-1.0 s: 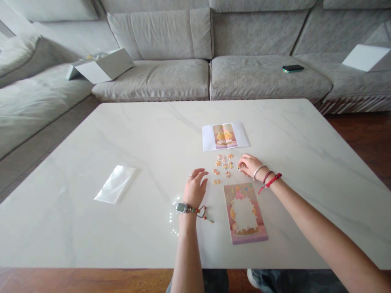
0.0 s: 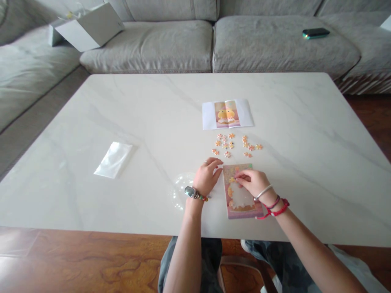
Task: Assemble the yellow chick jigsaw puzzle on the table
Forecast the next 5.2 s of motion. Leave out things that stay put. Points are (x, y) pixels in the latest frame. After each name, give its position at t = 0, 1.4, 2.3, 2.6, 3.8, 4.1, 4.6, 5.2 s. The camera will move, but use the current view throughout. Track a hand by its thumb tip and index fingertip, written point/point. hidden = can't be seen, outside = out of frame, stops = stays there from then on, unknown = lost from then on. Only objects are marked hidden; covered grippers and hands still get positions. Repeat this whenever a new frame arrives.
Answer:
small yellow puzzle piece: (225, 145) (225, 145) (225, 145) (225, 145) (224, 145) (224, 144) (235, 178) (234, 179)
left hand: (220, 169)/(224, 165) (226, 179)/(230, 170) (231, 185)/(232, 172) (230, 185)/(232, 172) (208, 159)/(206, 149) (209, 160)/(208, 150) (217, 164)/(219, 158) (218, 166)/(221, 161)
right hand: (237, 179)/(235, 179) (237, 183)/(235, 185) (239, 184)/(236, 185) (240, 187)/(235, 186) (228, 147)/(225, 142) (226, 148)/(224, 146) (240, 180)/(233, 173) (235, 180)/(235, 181)

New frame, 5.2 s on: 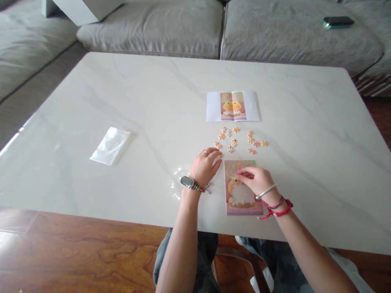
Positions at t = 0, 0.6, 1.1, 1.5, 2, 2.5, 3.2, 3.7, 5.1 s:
yellow-orange puzzle piece: (265, 144) (265, 144) (265, 144) (265, 144) (265, 144) (265, 144) (265, 144) (261, 144) (252, 173)
left hand: (220, 160)/(223, 156) (231, 175)/(232, 160) (231, 176)/(232, 155) (229, 176)/(232, 156) (216, 154)/(209, 139) (206, 145)/(205, 138) (213, 148)/(212, 148) (207, 147)/(208, 144) (211, 151)/(213, 148)
right hand: (237, 176)/(236, 177) (238, 175)/(236, 177) (240, 182)/(233, 178) (243, 187)/(235, 181) (284, 150)/(275, 146) (277, 150)/(273, 149) (271, 153)/(267, 152) (262, 143)/(261, 134) (253, 170)/(249, 167)

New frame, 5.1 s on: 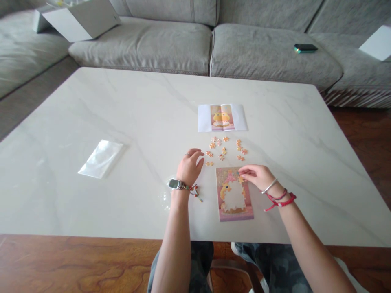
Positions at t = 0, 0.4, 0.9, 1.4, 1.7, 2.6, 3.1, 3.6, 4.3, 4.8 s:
yellow-orange puzzle piece: (242, 179) (243, 181) (256, 160) stops
yellow puzzle piece with black eye: (224, 151) (224, 151) (224, 151) (225, 148) (230, 158) (236, 182) (240, 185) stops
left hand: (203, 160)/(205, 157) (203, 160)/(205, 157) (202, 160)/(205, 157) (202, 160)/(204, 157) (211, 161)/(213, 158) (232, 186)/(233, 183) (234, 188)/(235, 186) (237, 190)/(236, 188) stops
right hand: (243, 176)/(239, 173) (244, 177)/(239, 176) (255, 154)/(250, 152) (223, 152)/(223, 153) (230, 161)/(228, 155) (240, 186)/(235, 184) (246, 186)/(244, 183) (247, 188)/(244, 187) (246, 191)/(243, 193) (248, 187)/(242, 189)

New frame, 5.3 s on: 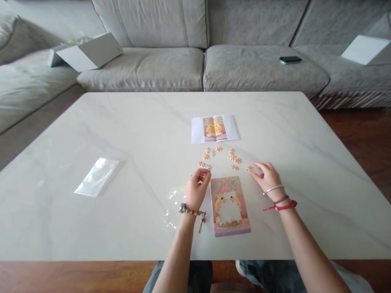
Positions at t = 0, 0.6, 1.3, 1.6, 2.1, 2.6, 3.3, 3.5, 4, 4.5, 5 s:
yellow-orange puzzle piece: (249, 168) (247, 170) (227, 189) (225, 193) stops
left hand: (210, 176)/(210, 175) (197, 167)/(198, 167) (204, 170)/(205, 169) (219, 185)/(220, 183) (222, 191)/(221, 190) stops
right hand: (252, 172)/(252, 166) (249, 172)/(245, 168) (234, 191)/(226, 186) (230, 197)/(222, 194) (230, 196)/(223, 195) (232, 196)/(225, 194) (232, 193)/(229, 195) (232, 193)/(230, 195) (233, 193)/(232, 196) (232, 193)/(233, 198) (232, 193)/(235, 199)

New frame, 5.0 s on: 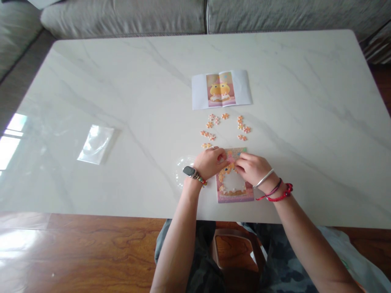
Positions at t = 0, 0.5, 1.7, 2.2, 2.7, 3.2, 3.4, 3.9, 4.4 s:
yellow-orange puzzle piece: (232, 166) (231, 166) (255, 148) (254, 151) (234, 166) stops
left hand: (228, 162)/(224, 162) (229, 163)/(223, 162) (207, 144)/(207, 146) (212, 146)/(213, 148) (222, 154)/(223, 152) (233, 166)/(235, 163) (234, 165)/(235, 164) (232, 167)/(235, 164) (230, 166)/(235, 164)
right hand: (236, 165)/(239, 171) (236, 165)/(238, 171) (258, 153)/(257, 151) (256, 153)/(255, 151) (237, 169)/(234, 166) (241, 164)/(236, 164) (241, 164)/(237, 164) (241, 164)/(239, 167) (239, 166)/(237, 169)

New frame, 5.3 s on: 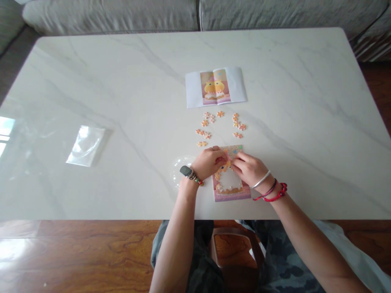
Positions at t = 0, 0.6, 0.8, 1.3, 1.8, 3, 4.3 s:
yellow-orange puzzle piece: (229, 163) (227, 164) (227, 164) (225, 163) (238, 151) (249, 146) hidden
left hand: (224, 161)/(227, 162) (223, 160)/(226, 163) (223, 160)/(226, 162) (218, 160)/(223, 158) (219, 168)/(222, 151) (222, 170)/(225, 151) (219, 166)/(220, 145)
right hand: (233, 164)/(233, 169) (233, 167)/(228, 166) (232, 165)/(228, 165) (230, 167)/(226, 166) (246, 154)/(239, 154) (232, 168)/(228, 159) (245, 160)/(241, 156)

